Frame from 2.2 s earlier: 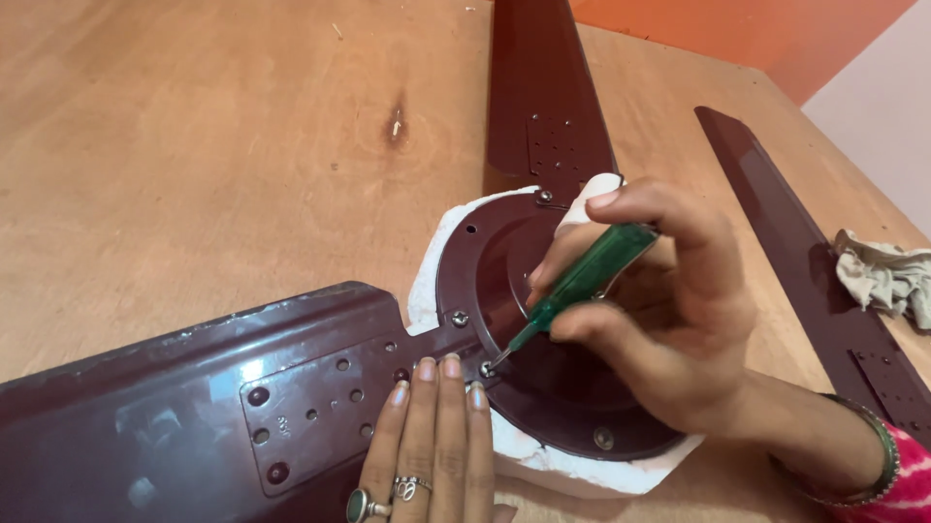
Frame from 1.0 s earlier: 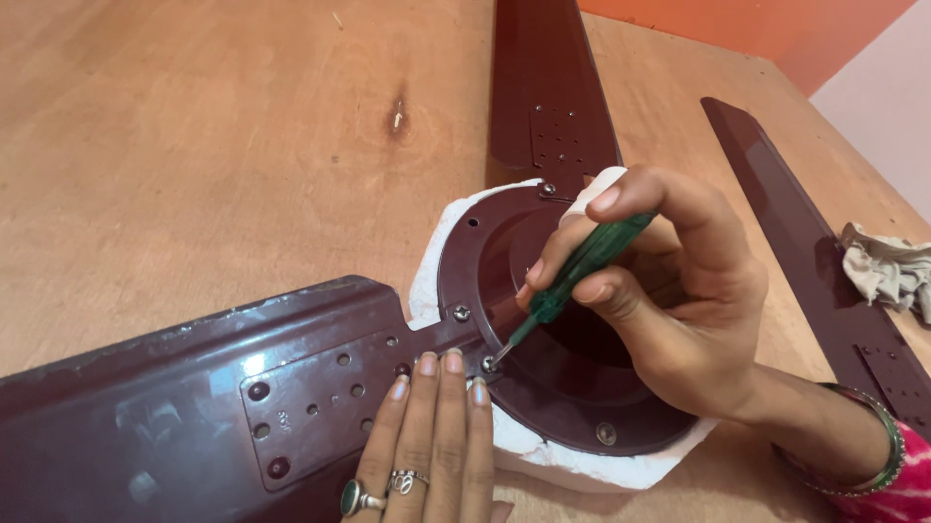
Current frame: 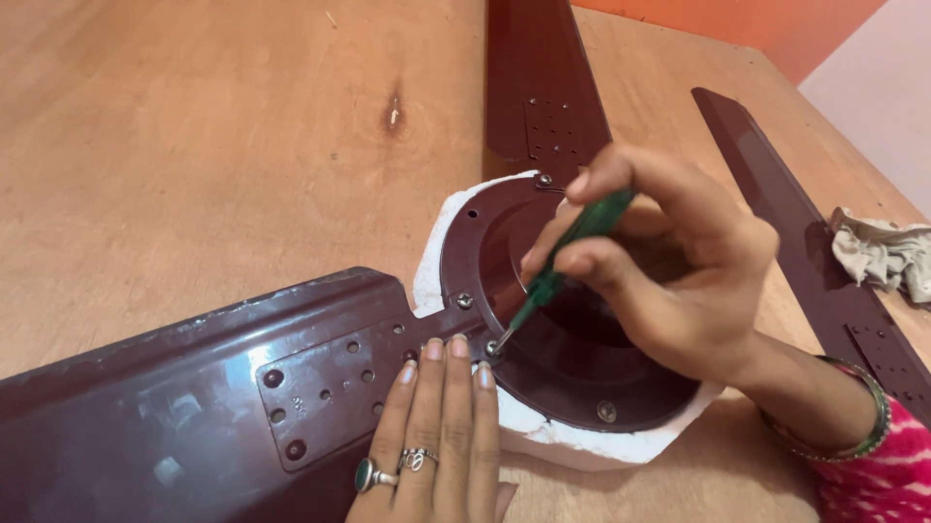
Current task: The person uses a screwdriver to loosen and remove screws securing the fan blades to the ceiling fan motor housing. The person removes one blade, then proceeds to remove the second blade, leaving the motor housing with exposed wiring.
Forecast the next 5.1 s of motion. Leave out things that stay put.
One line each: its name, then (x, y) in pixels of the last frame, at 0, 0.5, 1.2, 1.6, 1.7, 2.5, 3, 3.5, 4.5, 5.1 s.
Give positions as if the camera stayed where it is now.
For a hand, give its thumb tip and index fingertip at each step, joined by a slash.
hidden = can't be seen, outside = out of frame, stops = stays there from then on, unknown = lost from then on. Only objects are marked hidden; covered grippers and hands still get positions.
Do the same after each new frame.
green screwdriver: (567, 256) (559, 265) (579, 270) (568, 258) (567, 256) (601, 272) (579, 279) (565, 286) (559, 295) (548, 290)
maroon ceiling fan with attached blades: (564, 305) (564, 305) (564, 305) (564, 305) (564, 305) (669, 376) (638, 376) (633, 378) (652, 444) (652, 444)
white foam base: (576, 445) (576, 445) (576, 445) (576, 445) (576, 445) (646, 499) outside outside outside outside
left hand: (502, 448)/(469, 367) (505, 451)/(468, 368) (506, 456)/(470, 370) (496, 446)/(469, 370) (501, 447)/(469, 369) (493, 446)/(472, 387) (457, 298)/(451, 254) (432, 298)/(426, 275) (436, 301)/(422, 287) (455, 314)/(472, 258)
right hand: (569, 249)/(577, 180) (580, 249)/(574, 206) (600, 263)/(599, 201) (577, 247)/(579, 182) (576, 246)/(581, 180) (600, 264)/(619, 216) (573, 262)/(604, 225) (560, 260)/(576, 245) (627, 216)/(575, 253) (596, 205)/(581, 263)

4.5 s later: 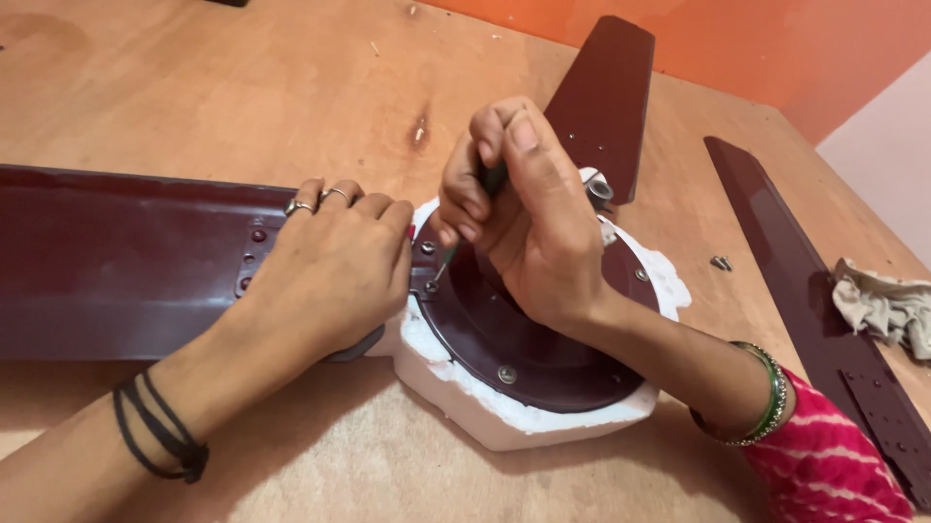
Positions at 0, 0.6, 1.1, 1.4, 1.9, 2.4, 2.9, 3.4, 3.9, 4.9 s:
green screwdriver: (480, 196) (470, 191) (487, 188) (460, 202) (466, 215) (452, 204) (456, 211) (462, 227) (457, 209) (456, 205)
left hand: (400, 236)/(393, 229) (398, 218)/(417, 170) (423, 232)/(429, 149) (432, 251)/(432, 141) (436, 265)/(449, 175) (433, 270)/(447, 233) (433, 280)/(448, 244) (434, 283)/(446, 252) stops
right hand: (533, 121)/(497, 163) (506, 109)/(502, 172) (496, 117)/(483, 158) (493, 134)/(463, 149) (510, 157)/(450, 145) (458, 163)/(479, 127) (457, 165)/(481, 137) (449, 171)/(470, 145) (466, 163)/(474, 128) (455, 171)/(470, 121)

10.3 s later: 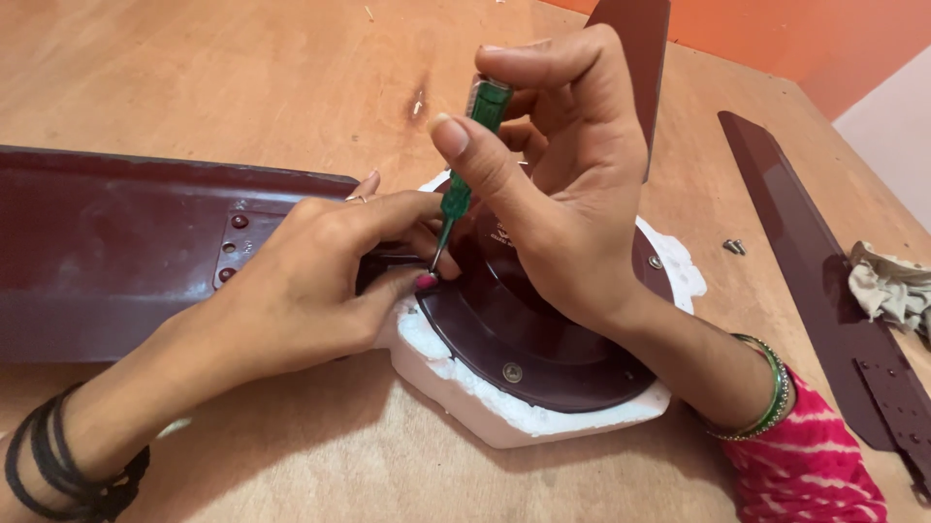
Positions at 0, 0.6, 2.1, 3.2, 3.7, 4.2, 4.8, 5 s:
green screwdriver: (463, 174) (455, 174) (462, 178) (450, 160) (457, 164) stops
left hand: (420, 278)/(458, 219) (422, 292)/(459, 187) (436, 291)/(456, 187) (429, 293)/(449, 254) (428, 288)/(449, 253) (431, 290)/(453, 251) (430, 292)/(448, 255) (431, 293)/(448, 258)
right hand: (452, 135)/(497, 82) (445, 139)/(479, 76) (450, 134)/(478, 80) (458, 136)/(452, 59) (456, 132)/(461, 87) (450, 142)/(470, 83) (459, 138)/(471, 68) (447, 135)/(474, 79)

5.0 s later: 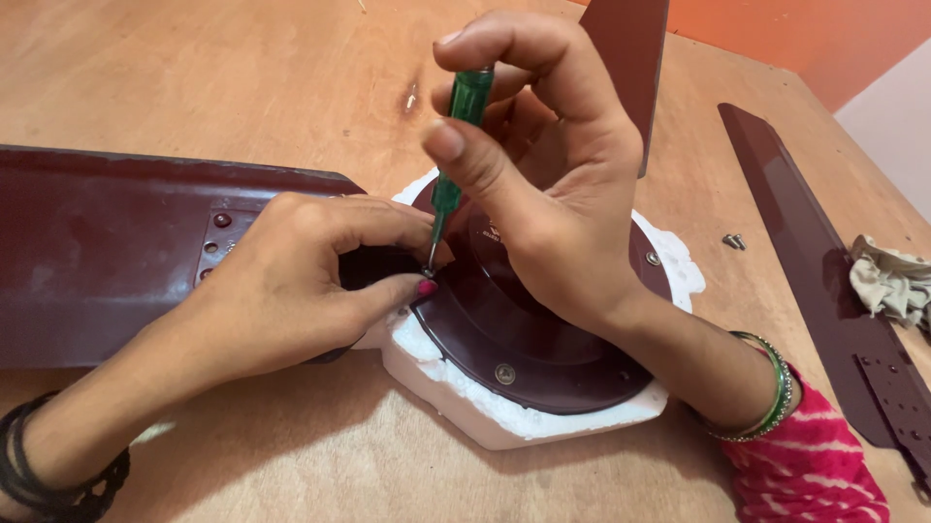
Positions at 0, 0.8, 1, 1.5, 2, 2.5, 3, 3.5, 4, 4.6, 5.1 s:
green screwdriver: (452, 160) (450, 160) (438, 171) (554, 96) (422, 222) (440, 290) (669, 192) (801, 116) (749, 188) (757, 82) (639, 57)
small silver screw: (429, 272) (435, 273) (440, 273) (441, 278) hidden hidden hidden hidden (738, 226) (748, 214) (748, 214)
left hand: (421, 292)/(440, 256) (424, 290)/(442, 258) (419, 289)/(434, 263) (421, 287)/(437, 251) (365, 225)/(409, 206) (379, 235)/(403, 215) (427, 276)/(422, 199) (415, 280)/(434, 217) (380, 293)/(433, 215) (385, 282)/(436, 217) (417, 278)/(421, 227)
right hand: (436, 130)/(464, 73) (432, 139)/(448, 68) (442, 145)/(430, 81) (489, 136)/(505, 75) (412, 248)/(399, 164) (475, 281)/(421, 187) (592, 207)/(564, 160) (788, 164)/(809, 139) (741, 219)/(767, 220) (718, 100)/(736, 111) (605, 92)/(610, 90)

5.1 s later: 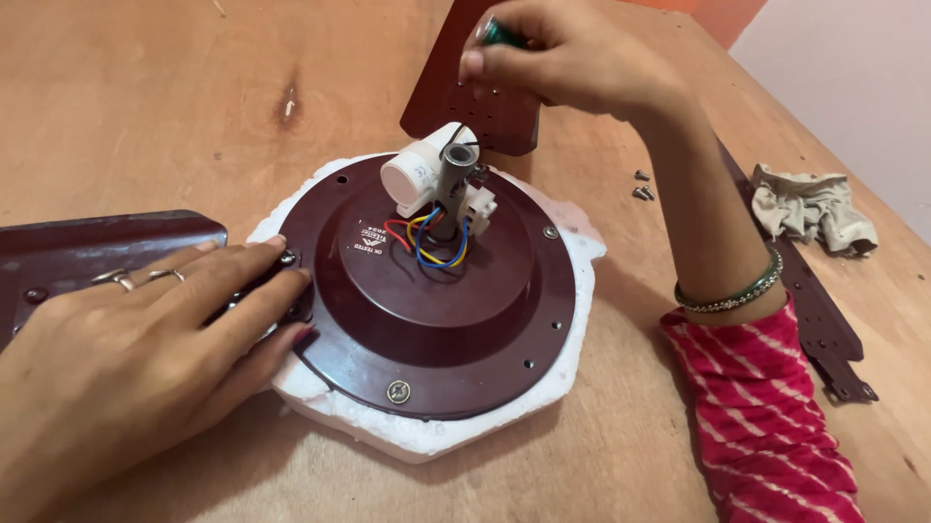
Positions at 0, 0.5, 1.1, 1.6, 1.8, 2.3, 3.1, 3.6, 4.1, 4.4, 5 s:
green screwdriver: (498, 33) (428, 113) (422, 123) (420, 126) (420, 125) (443, 110) (438, 118) (562, 75) (529, 85) (527, 90) (535, 104)
maroon ceiling fan with attached blades: (425, 279) (425, 279) (425, 279) (425, 279) (425, 279) (430, 280) (416, 283) (415, 299) (409, 306) stops
white foam base: (419, 439) (419, 439) (419, 439) (419, 439) (419, 439) (421, 438) (417, 438) (427, 456) stops
left hand: (291, 334)/(284, 275) (346, 386)/(294, 242) (334, 400)/(292, 250) (330, 397)/(293, 252) (331, 395)/(293, 251) (335, 391)/(292, 251) (289, 380)/(282, 247) (288, 386)/(278, 246) (277, 381)/(277, 241) (279, 390)/(283, 238) (279, 377)/(283, 240)
right hand: (470, 78)/(479, 73) (426, 138)/(423, 121) (417, 137)/(427, 121) (415, 141)/(430, 127) (417, 138)/(425, 120) (424, 123)/(437, 106) (436, 145)/(445, 121) (536, 35)/(513, 41) (537, 37)/(523, 26) (532, 42)/(520, 33) (547, 66)/(530, 63)

